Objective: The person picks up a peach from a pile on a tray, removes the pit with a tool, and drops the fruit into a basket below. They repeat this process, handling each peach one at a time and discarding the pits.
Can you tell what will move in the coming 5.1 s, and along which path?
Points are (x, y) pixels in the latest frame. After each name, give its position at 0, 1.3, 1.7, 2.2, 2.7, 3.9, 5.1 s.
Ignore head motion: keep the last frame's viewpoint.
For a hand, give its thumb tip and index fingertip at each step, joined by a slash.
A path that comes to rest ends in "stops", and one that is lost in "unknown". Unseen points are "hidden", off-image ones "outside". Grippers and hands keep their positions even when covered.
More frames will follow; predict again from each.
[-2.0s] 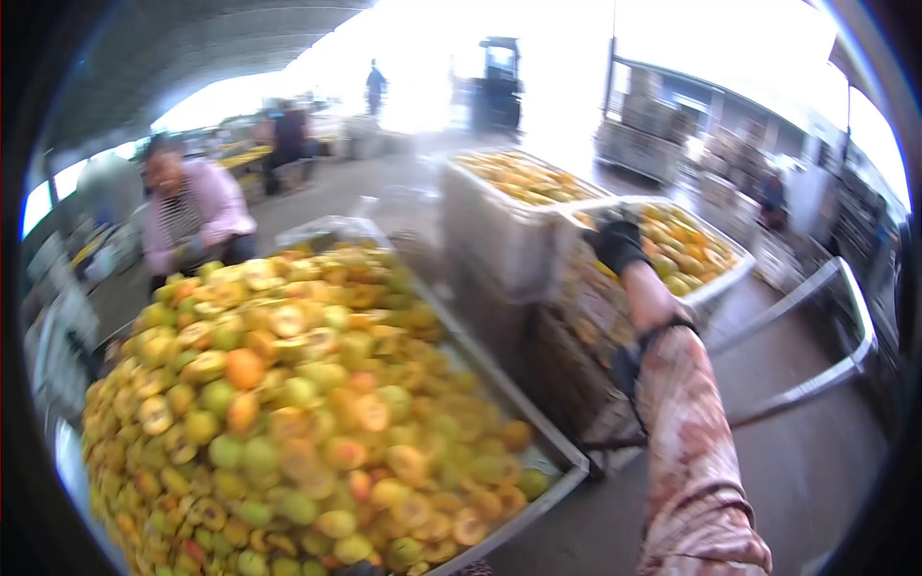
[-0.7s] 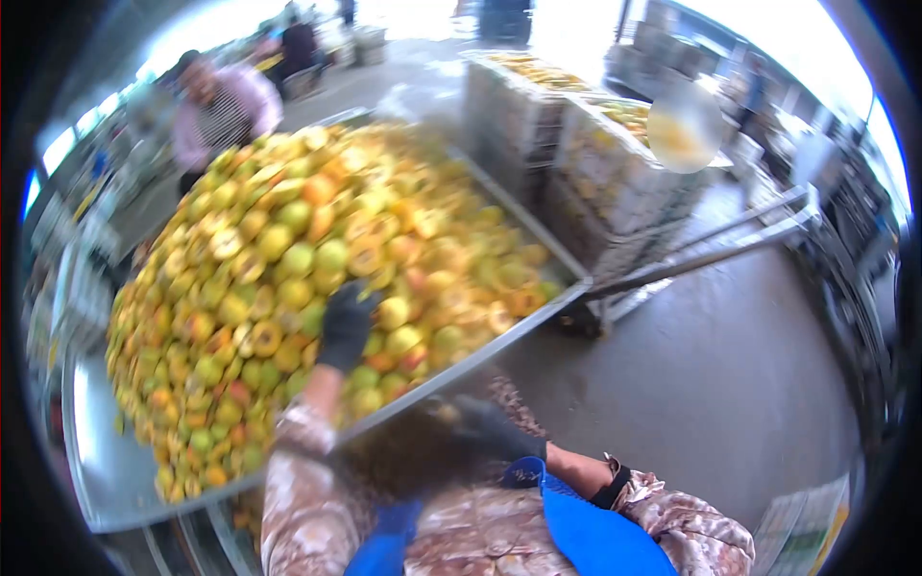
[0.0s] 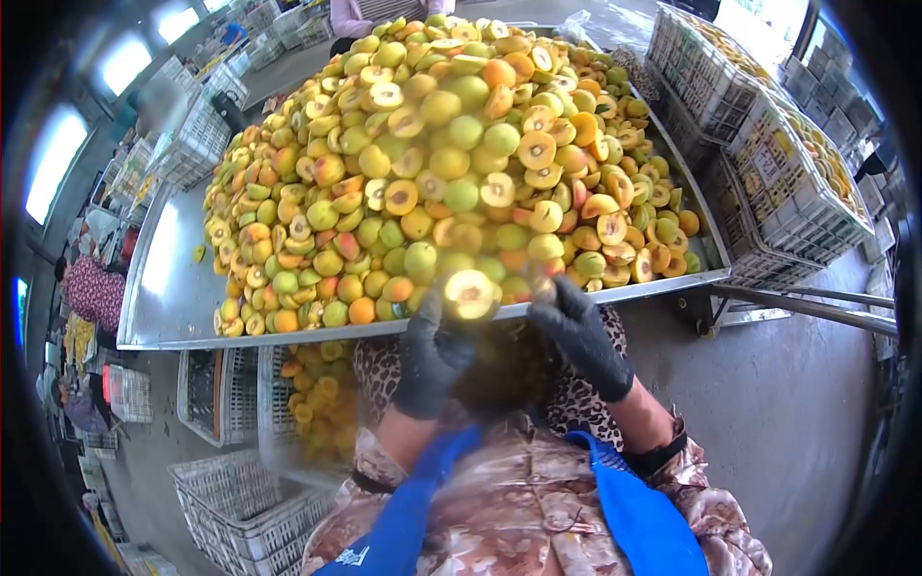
pitting tool: (542, 288) (509, 346) (497, 371) (487, 356) (496, 310) (496, 331) hidden
yellow-green peach half: (468, 294) (495, 322) (500, 353) hidden hidden hidden hidden
yellow-green peach half: hidden hidden hidden hidden (452, 295) (480, 311) (472, 391)
left hand: (434, 294)/(460, 275) (458, 286)/(493, 307) (478, 321)/(498, 339) (371, 285)/(365, 278) (431, 263)/(432, 256) (450, 294)/(481, 289) (441, 344)/(468, 372)
right hand: (534, 300)/(537, 297) (498, 368)/(494, 326) (488, 390)/(472, 369) (489, 373)/(503, 360) (491, 321)/(489, 325) (486, 344)/(488, 337) (469, 408)/(449, 377)

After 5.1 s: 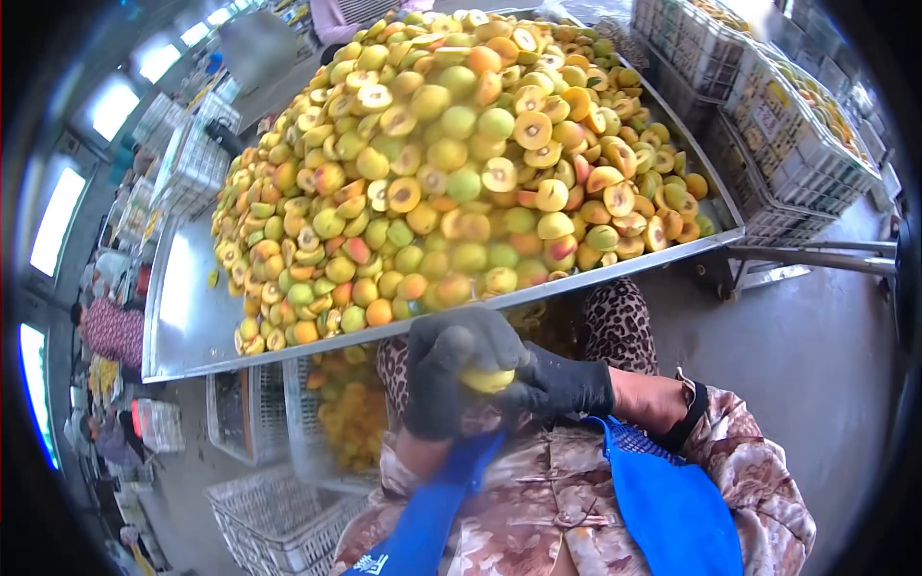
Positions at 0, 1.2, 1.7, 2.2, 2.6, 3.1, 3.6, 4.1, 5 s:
pitting tool: hidden (513, 264) (492, 318) (499, 323) (496, 329) (495, 345) (495, 361) (504, 347) (491, 312)
orange-yellow peach half: hidden (471, 276) (474, 305) (487, 302) (487, 304) (510, 333) (349, 343) hidden hidden
large yellow peach half: hidden hidden hidden hidden hidden hidden hidden (395, 213) (462, 287)
left hand: (449, 331)/(482, 359) (462, 267)/(470, 244) (432, 288)/(468, 275) (446, 275)/(478, 283) (452, 272)/(482, 287) (494, 301)/(503, 311) (319, 319)/(331, 313) (405, 218)/(381, 207) (412, 271)/(452, 257)
right hand: (489, 397)/(466, 366) (500, 277)/(495, 286) (485, 340)/(493, 319) (488, 341)/(490, 327) (488, 338)/(475, 345) (479, 372)/(462, 359) (509, 398)/(509, 378) (495, 367)/(505, 354) (470, 334)/(477, 314)

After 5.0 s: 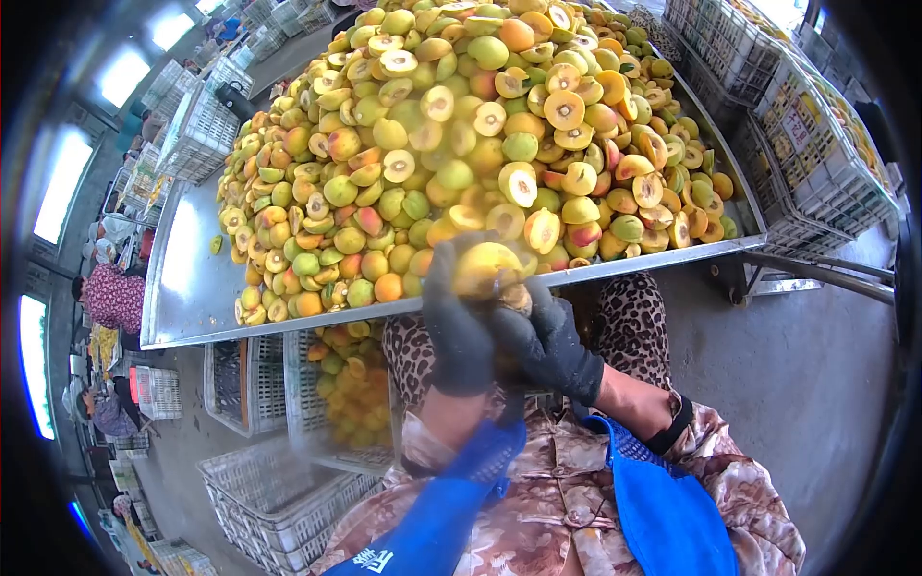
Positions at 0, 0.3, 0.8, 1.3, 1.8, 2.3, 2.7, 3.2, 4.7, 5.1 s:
pitting tool: (514, 298) (510, 306) (519, 315) (525, 309) (512, 340) (523, 336) (529, 334) (536, 332) (508, 307) (493, 323)
large yellow peach half: (487, 269) (480, 273) (500, 280) (514, 282) (495, 319) (511, 327) (510, 338) (348, 348) hidden hidden
pale yellow peach half: hidden hidden hidden hidden hidden hidden hidden hidden (487, 289) (471, 304)
left hand: (433, 248)/(478, 236) (428, 248)/(469, 242) (448, 251)/(497, 251) (469, 260)/(508, 257) (437, 262)/(492, 280) (441, 307)/(501, 299) (470, 276)/(515, 306) (314, 348)/(327, 337) (442, 278)/(475, 248) (409, 284)/(460, 268)
right hand: (490, 320)/(499, 299) (493, 328)/(510, 312) (501, 343)/(491, 306) (505, 342)/(501, 314) (497, 359)/(479, 335) (495, 374)/(472, 335) (497, 364)/(474, 336) (527, 355)/(529, 349) (501, 330)/(504, 308) (481, 347)/(486, 290)

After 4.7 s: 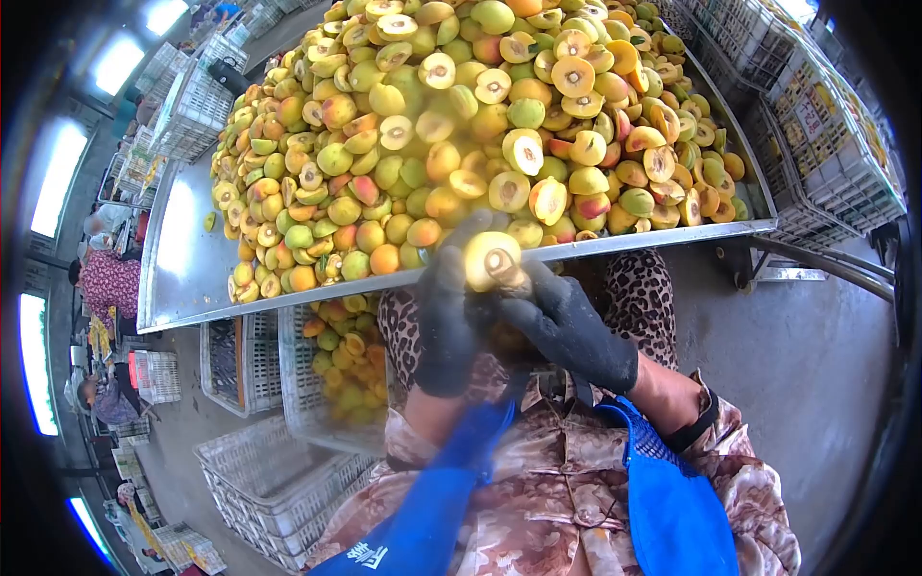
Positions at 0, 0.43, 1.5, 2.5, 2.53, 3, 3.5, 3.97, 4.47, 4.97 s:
pitting tool: (513, 281) (496, 298) hidden (481, 388) (475, 404) (554, 333) (599, 289) (550, 275) (538, 309) (563, 313)
pale yellow peach half: (491, 261) (473, 276) (312, 367) (438, 373) (429, 362) hidden hidden hidden hidden hidden
orange-yellow peach half: (547, 200) (547, 200) (547, 200) (547, 200) (547, 200) (547, 200) (547, 230) (534, 255) (532, 271) hidden
left hand: (442, 248)/(478, 216) (404, 255)/(462, 236) (289, 356)/(309, 352) (391, 328)/(434, 348) (377, 327)/(418, 338) (519, 210)/(503, 185) (557, 234)/(554, 202) (530, 243)/(528, 219) (488, 233)/(535, 246) (346, 284)/(345, 284)
right hand: (505, 306)/(509, 281) (483, 324)/(490, 262) (378, 370)/(380, 347) (484, 413)/(469, 391) (485, 425)/(470, 402) (556, 362)/(567, 341) (591, 308)/(590, 289) (539, 298)/(549, 282) (531, 322)/(522, 334) (551, 324)/(559, 318)

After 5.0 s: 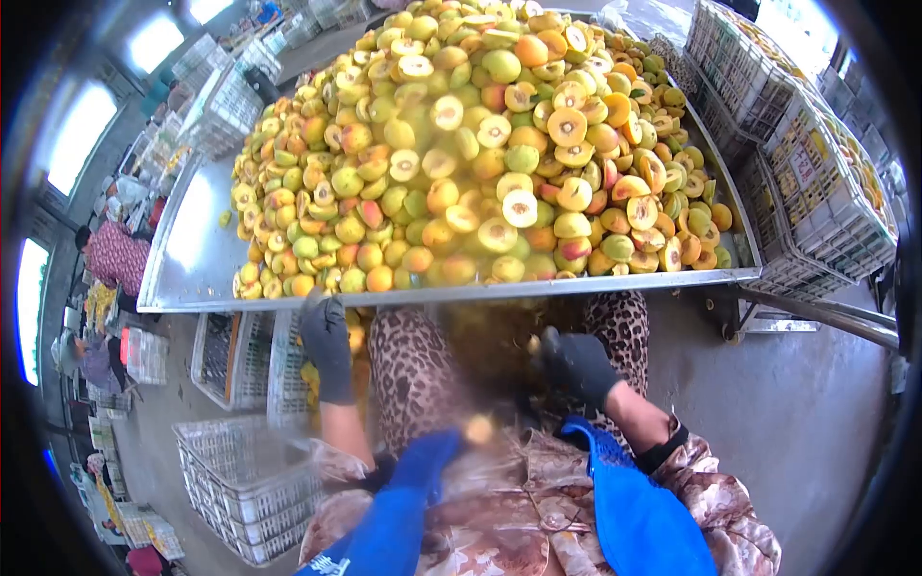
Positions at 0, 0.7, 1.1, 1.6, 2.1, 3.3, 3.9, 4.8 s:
pitting tool: (534, 344) (522, 299) (525, 312) (514, 317) (512, 338) (561, 333) (537, 302) hidden
yellow peach half: (497, 235) (503, 270) (514, 289) (507, 289) (521, 320) hidden hidden hidden
pale yellow peach half: (520, 209) (520, 209) (520, 209) (520, 209) hidden (517, 230) (533, 282) (530, 381)
left hand: (341, 294)/(341, 294) (490, 248)/(505, 225) (481, 262)/(517, 261) (476, 259)/(504, 269) (482, 284)/(516, 298) (529, 235)/(519, 213) (486, 247)/(528, 242) (514, 329)/(539, 357)
right hand: (522, 352)/(531, 349) (510, 318)/(513, 311) (512, 325)/(509, 317) (497, 341)/(488, 323) (490, 365)/(480, 337) (551, 351)/(554, 338) (517, 324)/(528, 300) (518, 402)/(493, 384)

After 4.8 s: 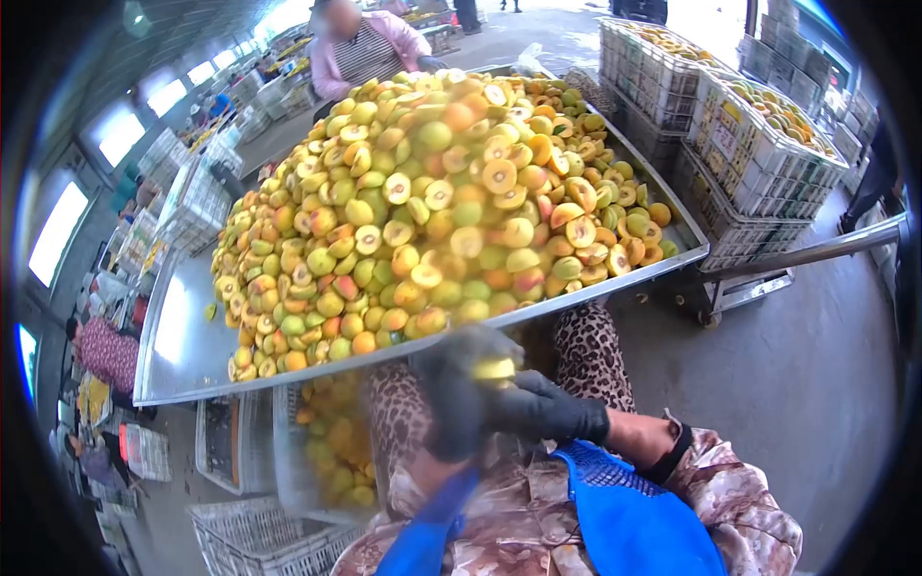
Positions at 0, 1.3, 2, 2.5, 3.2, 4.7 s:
pitting tool: hidden (471, 330) (476, 368) (475, 358) (503, 308) (466, 362)
orange-yellow peach half: (426, 274) (452, 317) (466, 344) hidden hidden hidden
orange peach half: hidden hidden hidden hidden (474, 318) (442, 342)
left hand: (472, 334)/(500, 354) (443, 309)/(448, 300) (438, 303)/(468, 331) (404, 256)/(389, 256) (467, 318)/(469, 309) (415, 337)/(437, 318)
right hand: (496, 402)/(474, 396) (464, 346)/(464, 338) (487, 385)/(481, 392) (473, 368)/(477, 362) (495, 318)/(494, 315) (453, 381)/(458, 359)

